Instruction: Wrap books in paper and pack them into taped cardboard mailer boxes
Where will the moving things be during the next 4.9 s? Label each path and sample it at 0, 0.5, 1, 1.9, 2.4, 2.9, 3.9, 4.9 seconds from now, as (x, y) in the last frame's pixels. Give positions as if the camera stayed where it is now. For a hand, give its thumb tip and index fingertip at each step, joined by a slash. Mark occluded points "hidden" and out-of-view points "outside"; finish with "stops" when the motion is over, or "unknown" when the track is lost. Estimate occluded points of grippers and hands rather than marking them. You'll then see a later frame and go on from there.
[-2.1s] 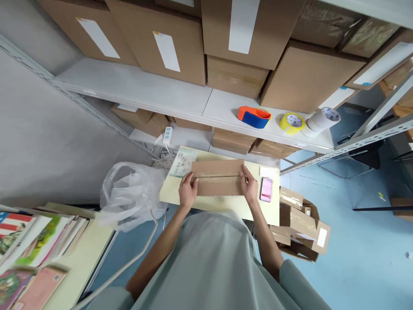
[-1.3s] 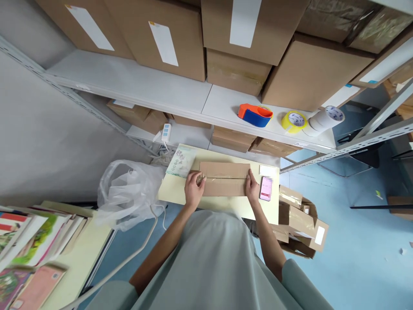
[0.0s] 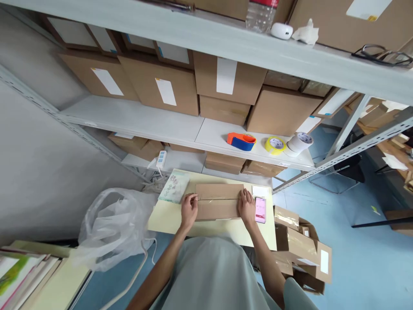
small brown cardboard mailer box: (218, 201) (198, 201) (198, 201) (198, 201) (198, 201) (198, 201) (198, 201) (208, 203)
orange and blue tape dispenser: (241, 141) (239, 140) (227, 157) (218, 201) (219, 208) (210, 213) (196, 191) (201, 195)
left hand: (196, 197)/(197, 195) (204, 164)/(206, 159) (195, 185)/(197, 177) (197, 216)/(195, 209) (197, 215)/(198, 211) (197, 211)/(199, 214) (196, 196)/(196, 202) (205, 206)/(205, 197)
right hand: (241, 197)/(240, 190) (237, 145)/(243, 137) (224, 165)/(231, 157) (215, 216)/(217, 199) (219, 221)/(221, 206) (207, 215)/(222, 210) (185, 193)/(207, 190) (191, 197)/(214, 194)

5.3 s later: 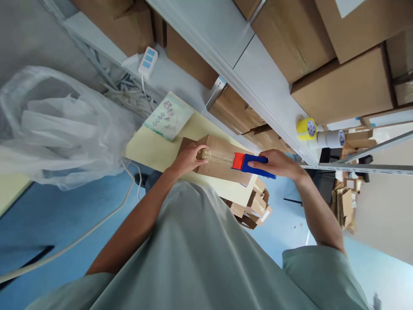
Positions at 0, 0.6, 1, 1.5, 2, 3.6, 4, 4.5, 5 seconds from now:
small brown cardboard mailer box: (218, 159) (225, 160) (223, 160) (228, 159) (230, 162) (237, 163) (227, 162) (218, 163) (218, 163)
orange and blue tape dispenser: (252, 164) (242, 166) (239, 166) (237, 165) (243, 167) hidden (250, 164) (260, 146) (277, 99)
left hand: (206, 162)/(208, 149) (205, 161)/(207, 150) (205, 160)/(207, 151) (223, 156)/(214, 138) (222, 155)/(207, 138) (224, 155)/(210, 138) (214, 154)/(191, 136) (229, 137)/(219, 115) (277, 119)/(281, 96)
right hand: (246, 163)/(264, 169) (239, 166)/(249, 169) (237, 166)/(246, 167) (237, 164)/(243, 163) (247, 166)/(249, 166) unknown

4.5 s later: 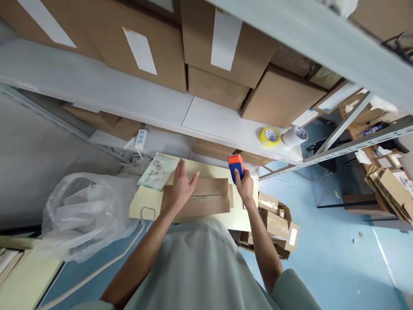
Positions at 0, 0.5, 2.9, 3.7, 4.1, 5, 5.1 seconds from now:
small brown cardboard mailer box: (201, 196) (201, 196) (203, 192) (205, 181) stops
orange and blue tape dispenser: (236, 167) (230, 126) (234, 128) stops
left hand: (198, 173)/(184, 159) (216, 148)/(211, 132) (174, 196)/(174, 189) (178, 201)/(176, 192) (182, 196)/(185, 183) (205, 184)/(205, 177) (204, 188)/(204, 180)
right hand: (237, 169)/(239, 172) (233, 132)/(236, 125) (228, 198)/(231, 195) (229, 193)/(229, 195) (235, 184)/(237, 174) (226, 177)/(225, 171) (227, 172)/(226, 169)

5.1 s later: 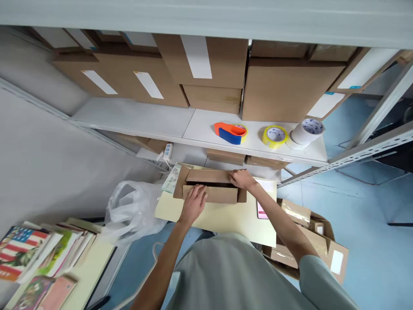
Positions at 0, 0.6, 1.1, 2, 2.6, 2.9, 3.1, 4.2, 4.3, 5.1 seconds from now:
small brown cardboard mailer box: (211, 186) (211, 208) (211, 201) (215, 200) (228, 202) (233, 197) stops
pale green book in translucent wrapping: (172, 178) (172, 178) (172, 178) (172, 178) (172, 178) (177, 177) (178, 178) (180, 180) (191, 186) (209, 203)
left hand: (206, 195)/(207, 187) (206, 218)/(205, 216) (200, 235)/(202, 235) (198, 211)/(181, 195) (179, 177)/(172, 174) (186, 178)/(169, 173) (183, 176)/(169, 174) (177, 188)/(174, 176) (189, 194)/(185, 179) (199, 212)/(191, 201)
right hand: (231, 178)/(231, 175) (234, 202)/(225, 187) (236, 175)/(239, 171) (232, 185)/(232, 182) (222, 193)/(229, 184) (219, 210)/(227, 202) (219, 215)/(227, 209) (184, 193)/(198, 169) (198, 192)/(208, 176) (212, 212)/(213, 198)

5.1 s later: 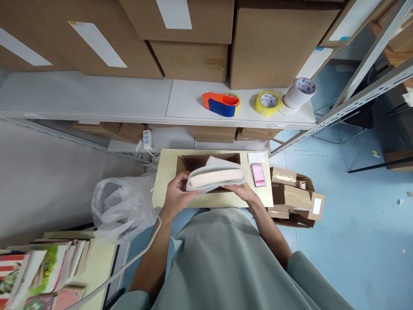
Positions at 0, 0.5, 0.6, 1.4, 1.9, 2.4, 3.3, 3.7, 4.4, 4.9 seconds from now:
small brown cardboard mailer box: (206, 165) (206, 165) (206, 165) (212, 173) (212, 175) (212, 170) (211, 175) (208, 175) (209, 174) (217, 176)
pale green book in translucent wrapping: (216, 177) (215, 188) (214, 186) (214, 181) (212, 187) (218, 175) (207, 176) (207, 176) hidden hidden
left hand: (206, 187)/(195, 180) (201, 189)/(199, 189) (198, 186)/(198, 187) (207, 185)/(210, 181) (206, 191)/(208, 189) (209, 180)/(211, 173) (197, 192)/(175, 177) (202, 197)/(188, 175) (190, 177)/(191, 170) (196, 180)/(197, 173)
right hand: (222, 185)/(217, 174) (222, 187)/(219, 176) (224, 184)/(223, 170) (234, 165)/(229, 153) (232, 159)/(226, 150) (230, 160)/(225, 150) (237, 161)/(238, 151) (230, 150)/(236, 136) (233, 169)/(234, 162) (240, 173)/(240, 168)

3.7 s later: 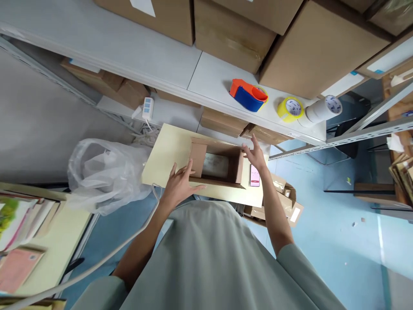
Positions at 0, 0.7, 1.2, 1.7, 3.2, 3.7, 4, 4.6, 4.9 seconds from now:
orange and blue tape dispenser: (249, 95) (249, 95) (249, 95) (249, 95) (238, 94) (199, 120) (179, 125) (193, 159) (201, 162)
left hand: (203, 184)/(194, 158) (193, 161)/(195, 154) (198, 165)/(200, 159) (199, 165)/(199, 159) (189, 127)/(195, 122) (145, 118)/(152, 105) (129, 120)/(135, 103) (160, 146)/(168, 139) (170, 155)/(177, 151)
right hand: (242, 144)/(250, 133) (239, 164)/(239, 158) (244, 169)/(243, 165) (245, 170)/(243, 165) (234, 100)/(248, 95) (196, 131)/(209, 121) (178, 136)/(188, 124) (192, 167)/(199, 158) (200, 171)/(207, 161)

